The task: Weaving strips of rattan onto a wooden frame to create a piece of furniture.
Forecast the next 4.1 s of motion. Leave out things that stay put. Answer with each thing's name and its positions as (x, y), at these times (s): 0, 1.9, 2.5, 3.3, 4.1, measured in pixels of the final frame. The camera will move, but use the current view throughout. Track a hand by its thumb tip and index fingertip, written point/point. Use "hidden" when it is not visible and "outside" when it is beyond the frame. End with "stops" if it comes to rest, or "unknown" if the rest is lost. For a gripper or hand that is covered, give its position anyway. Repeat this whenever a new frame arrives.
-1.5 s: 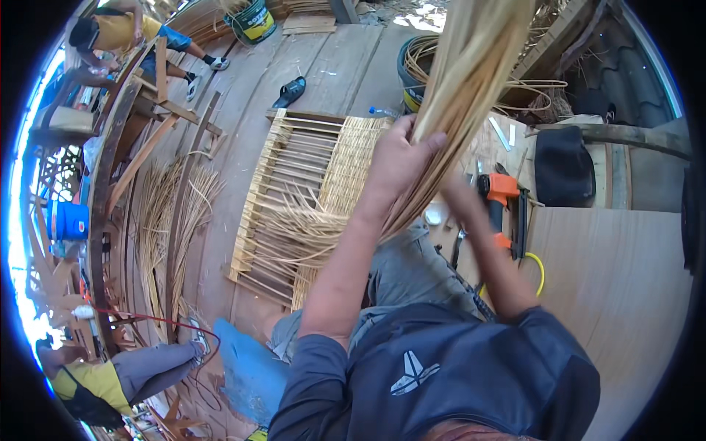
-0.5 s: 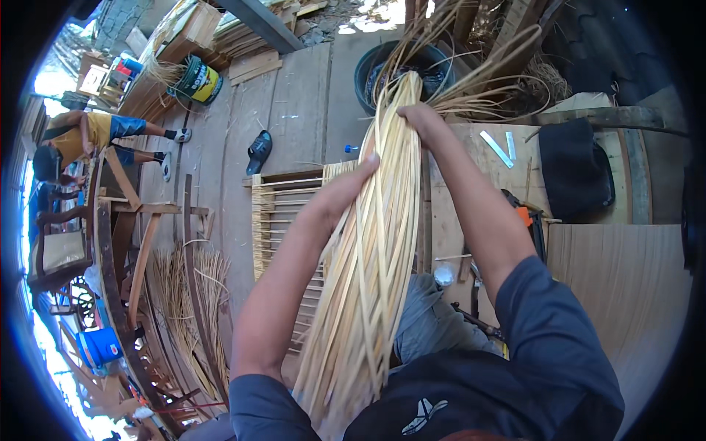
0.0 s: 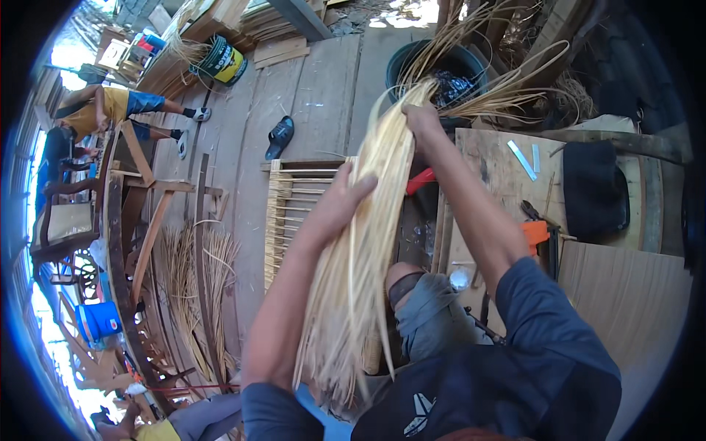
bundle of rattan strips: (364, 226) (418, 137) (408, 105) (443, 59) (487, 27)
left hand: (372, 180)/(362, 168) (354, 316)/(357, 308) (382, 100)/(394, 108) (420, 124)/(384, 68) (416, 109)/(402, 91)
right hand: (402, 104)/(407, 102) outside (471, 9)/(494, 4) (458, 69)/(469, 57) outside

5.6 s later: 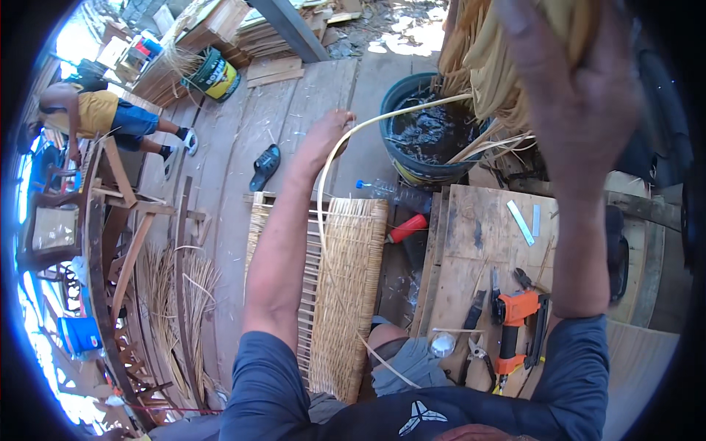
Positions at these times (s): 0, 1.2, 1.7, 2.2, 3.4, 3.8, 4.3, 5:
bundle of rattan strips: (491, 61) (457, 257) (461, 254) (476, 247) (457, 380) (457, 380) (446, 220) (414, 256)
left hand: (355, 131)/(357, 119) (368, 246)/(375, 250) (442, 321)/(446, 298) (451, 322)/(455, 313) (413, 362)/(425, 352) (433, 393)/(404, 368) (410, 267)/(381, 239) (363, 324)/(346, 305)
right hand: (540, 10)/outside (392, 334)/(410, 307) (548, 281)/(545, 267) (432, 162)/(433, 164) (499, 337)/(504, 325) (462, 360)/(486, 339) (470, 369)/(485, 348) (462, 365)/(474, 347)

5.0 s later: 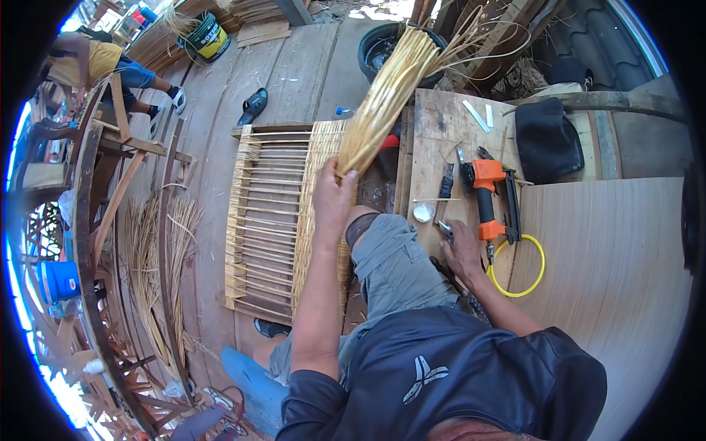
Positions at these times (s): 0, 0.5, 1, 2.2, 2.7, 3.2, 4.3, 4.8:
bundle of rattan strips: (386, 97) (395, 115) (412, 103) (412, 103) (396, 76) (414, 21) (334, 54) (370, 35)
left hand: (349, 171)/(333, 160) (379, 194)/(359, 181) (367, 226)/(345, 211) (329, 263)/(315, 256) (384, 124)/(352, 90) unknown
right hand: (445, 245)/(453, 221) (443, 196)/(443, 189) (435, 225)/(432, 222) (468, 118)/(469, 112) (417, 63)/(408, 22) outside (358, 66)/(357, 42) (346, 55)/(367, 38)

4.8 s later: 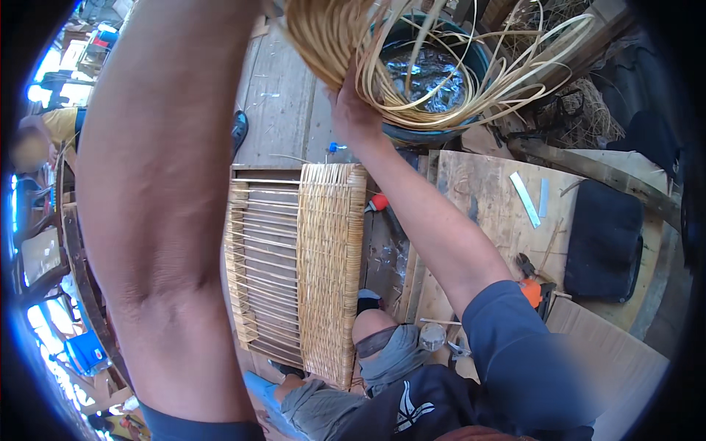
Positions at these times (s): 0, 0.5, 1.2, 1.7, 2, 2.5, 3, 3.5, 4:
bundle of rattan strips: (359, 61) (395, 53) (463, 47) (402, 49) (444, 46) (454, 81) (442, 92) (440, 84) (439, 87)
right hand: (324, 92)/(355, 59) (338, 79)/(345, 78) (319, 154)/(319, 129) (520, 38)/(517, 4) (518, 35)/(515, 13) (505, 89)/(508, 92) (448, 96)/(459, 91) (442, 99)/(445, 102) (416, 102)/(422, 101)

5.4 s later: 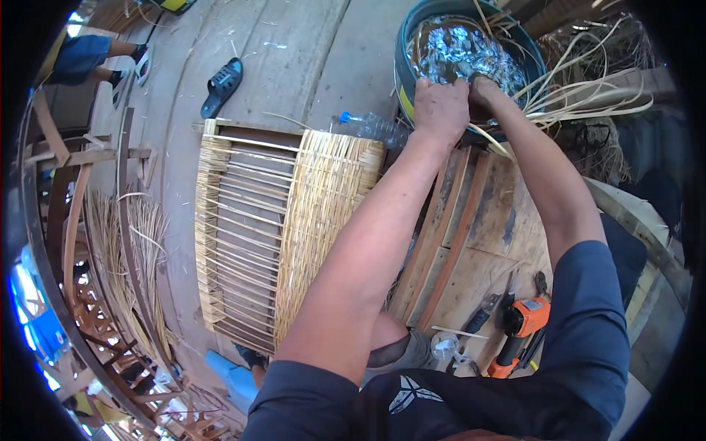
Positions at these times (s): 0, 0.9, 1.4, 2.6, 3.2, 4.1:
bundle of rattan strips: (496, 94) (550, 131) stops
partly woven wooden frame: (281, 232) (282, 255) (284, 274) (276, 245) (277, 255) (281, 256)
single long rattan strip: hidden hidden hidden hidden (581, 100) (602, 285)
left hand: (458, 95)/(462, 93) (323, 360)/(324, 359) (346, 351)/(348, 349) (333, 347)/(337, 348) (324, 363)/(329, 364) (286, 394)/(273, 374)
right hand: (468, 94)/(472, 92) (457, 62)/(451, 46) (366, 240)/(372, 233) (575, 171)/(572, 163) (626, 88)/(607, 75) unknown

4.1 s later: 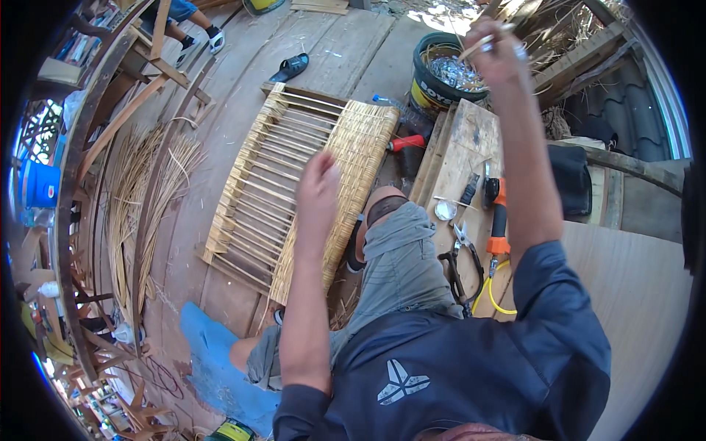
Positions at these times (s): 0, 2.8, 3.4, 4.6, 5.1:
partly woven wooden frame: (298, 193) (298, 193) (296, 212) (262, 223) (271, 237)
single long rattan strip: (472, 50) (193, 379) (366, 316) (345, 327) (345, 279)
left hand: (331, 173)/(325, 158) (178, 406)/(182, 407) (291, 302)/(301, 306) (219, 327)/(231, 321) (259, 347)/(262, 338)

